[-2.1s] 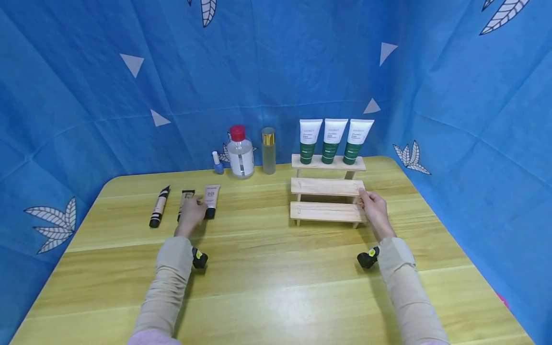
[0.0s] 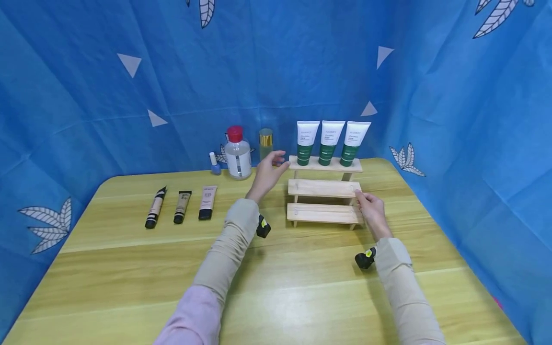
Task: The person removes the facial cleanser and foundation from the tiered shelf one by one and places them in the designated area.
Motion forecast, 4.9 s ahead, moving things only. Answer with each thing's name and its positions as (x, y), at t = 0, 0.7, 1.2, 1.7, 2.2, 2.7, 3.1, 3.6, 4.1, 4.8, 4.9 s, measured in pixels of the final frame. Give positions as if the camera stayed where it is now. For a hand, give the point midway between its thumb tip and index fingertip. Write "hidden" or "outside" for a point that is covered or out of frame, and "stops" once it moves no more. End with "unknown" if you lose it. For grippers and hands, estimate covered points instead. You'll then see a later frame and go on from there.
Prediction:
white and green facial cleanser tube: (305, 143) (305, 143) (305, 143) (301, 146) (296, 153) (283, 161) (272, 168) (248, 181) (217, 196) (153, 247) (146, 254)
left hand: (289, 158) (306, 148) (305, 149) (302, 153) (298, 159) (288, 169) (277, 176) (254, 188) (222, 203) (154, 250) (147, 257)

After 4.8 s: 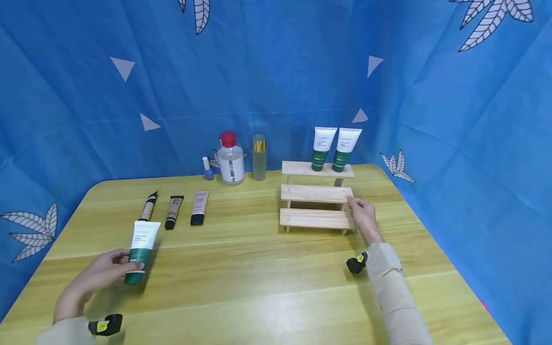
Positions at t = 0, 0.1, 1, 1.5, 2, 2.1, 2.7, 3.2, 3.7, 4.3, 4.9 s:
white and green facial cleanser tube: (141, 251) (134, 259) (125, 268) stops
left hand: (142, 255) (135, 262) (124, 272) (122, 273) (121, 251) (126, 246) (169, 229) (205, 216) (232, 202) (258, 187) (284, 172)

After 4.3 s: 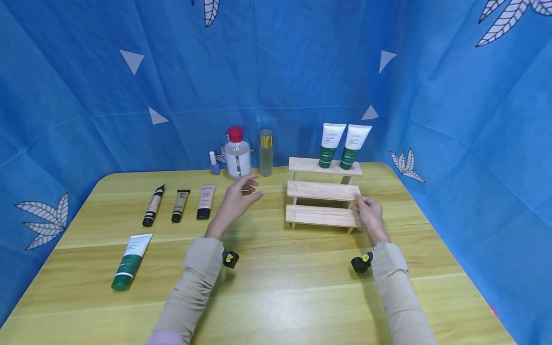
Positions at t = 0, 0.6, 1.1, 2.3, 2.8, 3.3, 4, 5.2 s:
white and green facial cleanser tube: (329, 146) (329, 146) (329, 146) (330, 146) (318, 152) (298, 163) (258, 181) (194, 220)
left hand: (264, 183) (291, 169) (309, 159) (329, 152) (319, 157) (300, 168) (262, 186) (200, 226)

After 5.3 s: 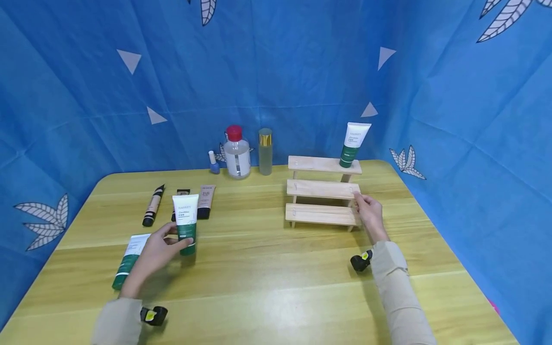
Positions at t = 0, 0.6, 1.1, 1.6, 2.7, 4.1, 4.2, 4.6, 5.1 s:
white and green facial cleanser tube: (186, 224) (167, 249) (163, 257) stops
left hand: (192, 230) (169, 252) (164, 260) (163, 258) (162, 244) (234, 209) (240, 206) (265, 194) (288, 183)

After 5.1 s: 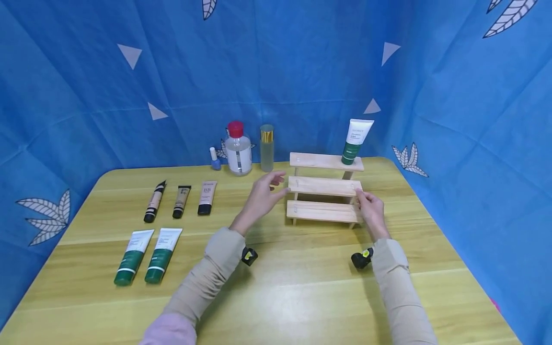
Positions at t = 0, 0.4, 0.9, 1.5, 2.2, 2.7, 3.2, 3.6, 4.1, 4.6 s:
white and green facial cleanser tube: (354, 142) (354, 142) (354, 142) (354, 142) (354, 143) (354, 142) (348, 146) (341, 149) (329, 164) (301, 183)
left hand: (290, 180) (305, 174) (322, 166) (340, 157) (348, 150) (351, 149) (346, 152) (341, 157) (330, 172) (304, 191)

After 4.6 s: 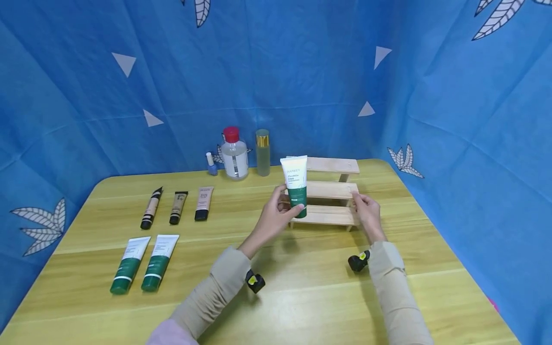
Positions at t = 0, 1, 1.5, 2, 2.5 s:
white and green facial cleanser tube: (297, 186) (223, 227) (195, 249) (195, 255) (195, 254)
left hand: (299, 194) (227, 234) (197, 255) (197, 260) (194, 258)

